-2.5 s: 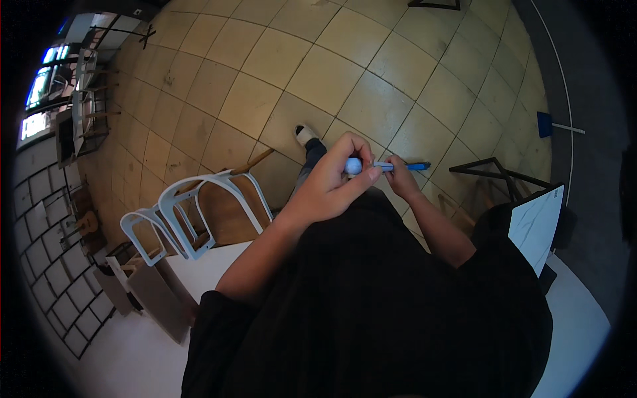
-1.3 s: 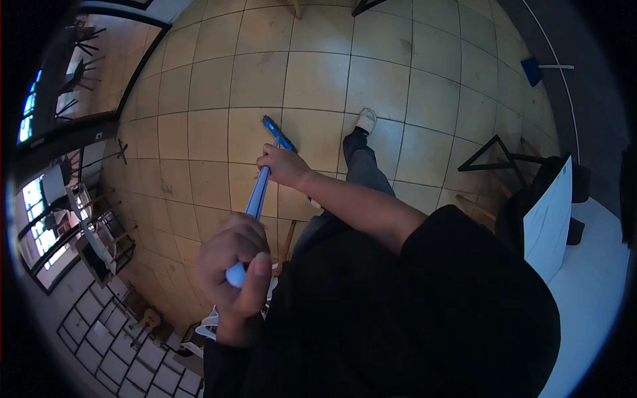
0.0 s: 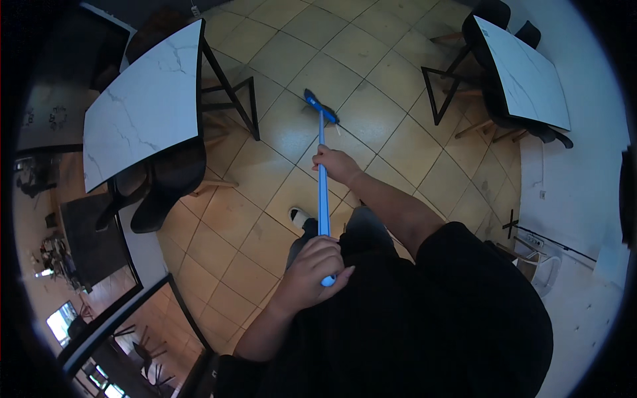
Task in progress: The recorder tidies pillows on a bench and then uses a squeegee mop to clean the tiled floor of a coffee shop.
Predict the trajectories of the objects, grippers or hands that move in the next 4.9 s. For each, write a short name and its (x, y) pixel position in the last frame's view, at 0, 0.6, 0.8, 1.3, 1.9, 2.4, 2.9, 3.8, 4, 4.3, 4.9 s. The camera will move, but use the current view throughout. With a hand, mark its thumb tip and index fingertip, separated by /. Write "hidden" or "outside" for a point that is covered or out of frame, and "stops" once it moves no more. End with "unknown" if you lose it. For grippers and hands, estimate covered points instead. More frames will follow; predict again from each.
blue long-handled broom: (322, 167) (303, 204) (305, 183) (289, 142) (349, 23) outside outside outside outside outside outside
left hand: (352, 266)/(336, 269) (293, 249)/(283, 253) (285, 239)/(274, 246) (250, 149)/(239, 170) outside/(355, 4) outside outside outside outside outside outside
right hand: (317, 169)/(318, 163) (302, 205)/(300, 199) (304, 182)/(305, 178) (285, 157)/(286, 152) (335, 53)/(331, 50) (299, 12)/(303, 14) outside outside outside outside outside

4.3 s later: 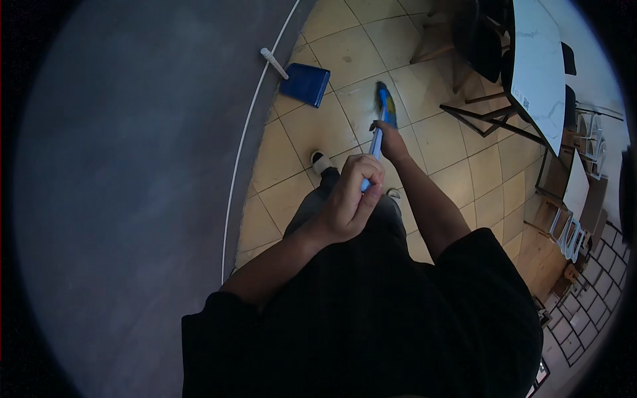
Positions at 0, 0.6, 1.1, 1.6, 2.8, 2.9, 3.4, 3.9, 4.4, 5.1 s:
blue long-handled broom: (377, 135) (385, 146) (427, 133) (512, 251) (558, 258) (553, 262) (561, 269) (566, 284) (572, 292) (579, 287)
left hand: (380, 186)/(376, 183) (357, 186)/(356, 181) (484, 229)/(467, 219) (544, 283)/(538, 280) (586, 253)/(585, 253) (580, 259)/(579, 259) (583, 275)/(582, 274) (582, 297)/(582, 294) (581, 305)/(580, 305) (579, 307)/(580, 307)
right hand: (378, 134)/(373, 129) (380, 150)/(378, 145) (380, 121)/(378, 113) (480, 228)/(482, 224) (532, 247)/(536, 248) (529, 254)/(533, 256) (544, 254)/(545, 255) (550, 273)/(550, 274) (560, 286)/(560, 286) (572, 276)/(573, 277)

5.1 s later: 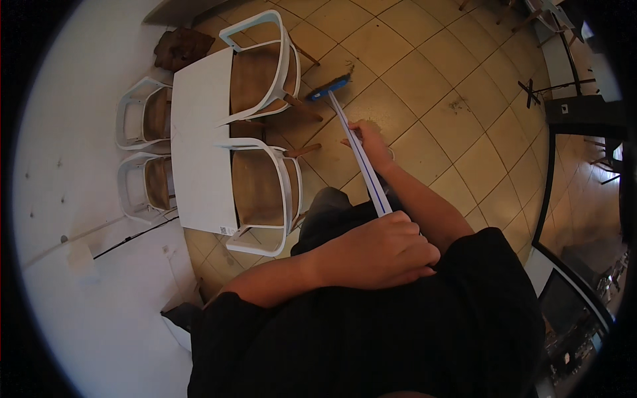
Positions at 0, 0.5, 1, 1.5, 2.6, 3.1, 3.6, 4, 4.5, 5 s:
blue long-handled broom: (353, 137) (315, 75) (322, 59) (358, 50) outside (404, 15) (409, 9) (390, 14) (420, 15) (396, 31)
left hand: (424, 275)/(426, 265) (387, 85)/(382, 71) (379, 52)/(380, 46) (446, 62)/(441, 52) (471, 0)/outside (445, 26)/(431, 24) (481, 22)/(458, 7) (439, 20)/(424, 14) (490, 12)/outside (464, 25)/(452, 15)
right hand: (350, 139)/(352, 130) (320, 97)/(318, 92) (325, 88)/(322, 82) (340, 77)/(336, 76) (376, 31)/(375, 29) (391, 34)/(393, 30) (395, 39)/(394, 34) (375, 39)/(373, 33) (406, 55)/(405, 46) (379, 65)/(375, 60)

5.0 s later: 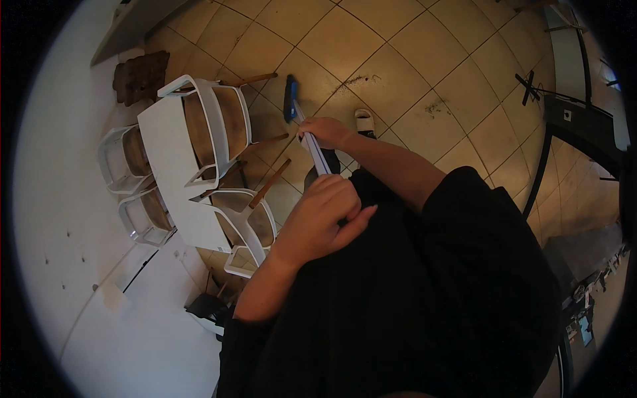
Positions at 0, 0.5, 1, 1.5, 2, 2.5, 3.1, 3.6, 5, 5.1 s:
blue long-handled broom: (309, 138) (362, 130) (373, 130) (371, 249) (376, 270) (403, 270) (441, 240) (523, 221) (517, 226) (532, 218)
left hand: (372, 214)/(347, 218) (417, 279)/(382, 283) (409, 236)/(381, 245) (413, 342)/(389, 341) (411, 340)/(395, 338) (448, 348)/(428, 346) (487, 312)/(469, 326) (535, 310)/(531, 312) (512, 328)/(508, 322) (530, 294)/(527, 292)
right hand: (310, 140)/(304, 137) (363, 127)/(360, 118) (370, 117)/(367, 109) (379, 201)/(376, 196) (382, 235)/(380, 223) (406, 229)/(400, 221) (422, 214)/(420, 209) (496, 194)/(497, 187) (488, 209)/(492, 202) (508, 200)/(511, 196)

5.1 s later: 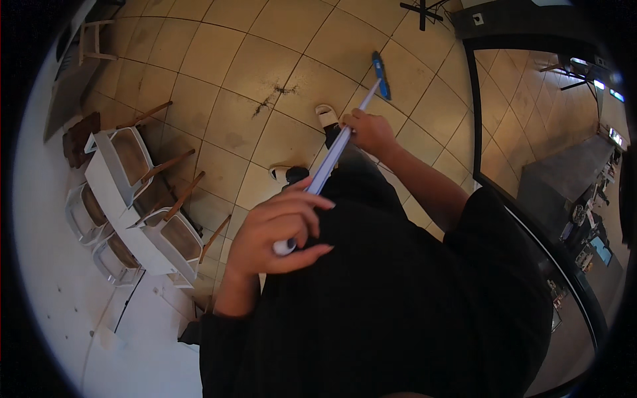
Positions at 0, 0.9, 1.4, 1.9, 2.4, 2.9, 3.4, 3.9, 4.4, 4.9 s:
blue long-handled broom: (344, 134) (374, 70) (287, 128) (315, 100) (268, 145) (299, 73) (260, 168) (309, 119) (237, 190) (215, 179)
left hand: (328, 249)/(296, 245) (375, 120)/(360, 128) (252, 261)/(252, 268) (313, 163)/(303, 190) (298, 246)/(295, 267) (296, 160)/(307, 182) (276, 299)/(290, 302) (276, 201)/(287, 228) (245, 295)/(254, 305) (217, 278)/(233, 286)
right hand: (345, 132)/(347, 126) (359, 74)/(362, 66) (288, 139)/(285, 130) (309, 97)/(315, 94) (271, 144)/(268, 142) (295, 72)/(294, 66) (271, 164)/(267, 159) (319, 114)/(318, 109) (254, 178)/(251, 174) (237, 158)/(229, 151)

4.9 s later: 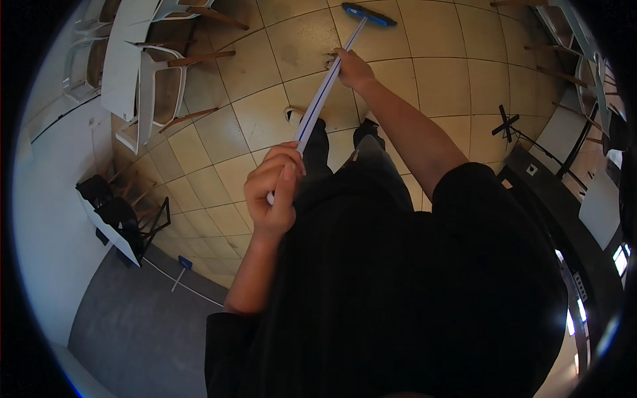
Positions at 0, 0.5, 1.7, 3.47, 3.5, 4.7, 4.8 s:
blue long-handled broom: (335, 68) (220, 133) (378, 121) (240, 258) (245, 253) (290, 235) (280, 239)
left hand: (296, 176)/(292, 198) (161, 284)/(166, 270) (311, 218)/(307, 240) (237, 340)/(240, 338) (238, 333)/(241, 332) (237, 321)/(260, 325) (242, 331)/(263, 333)
right hand: (335, 68)/(334, 56) (247, 128)/(253, 119) (381, 114)/(377, 102) (275, 216)/(266, 209) (283, 212)/(274, 205) (321, 196)/(318, 190) (307, 202)/(303, 195)

